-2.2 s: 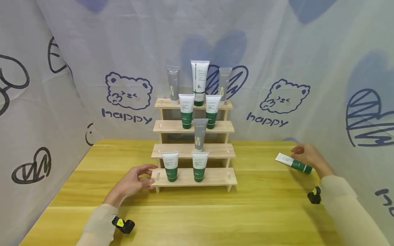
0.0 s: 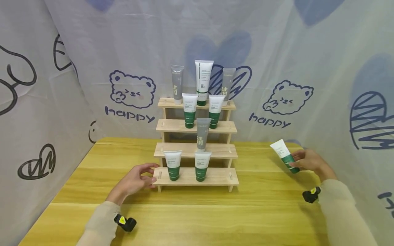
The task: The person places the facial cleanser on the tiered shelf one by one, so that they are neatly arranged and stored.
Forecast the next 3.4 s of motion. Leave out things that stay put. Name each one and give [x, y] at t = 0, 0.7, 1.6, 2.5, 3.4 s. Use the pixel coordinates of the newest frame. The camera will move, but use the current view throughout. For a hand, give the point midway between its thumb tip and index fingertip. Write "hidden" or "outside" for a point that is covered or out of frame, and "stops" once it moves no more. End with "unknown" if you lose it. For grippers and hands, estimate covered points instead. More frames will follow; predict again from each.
white and green facial cleanser tube: [286, 156] [271, 153] [250, 153] [228, 162] hidden
right hand: [284, 159] [269, 155] [248, 156] [226, 163] unknown

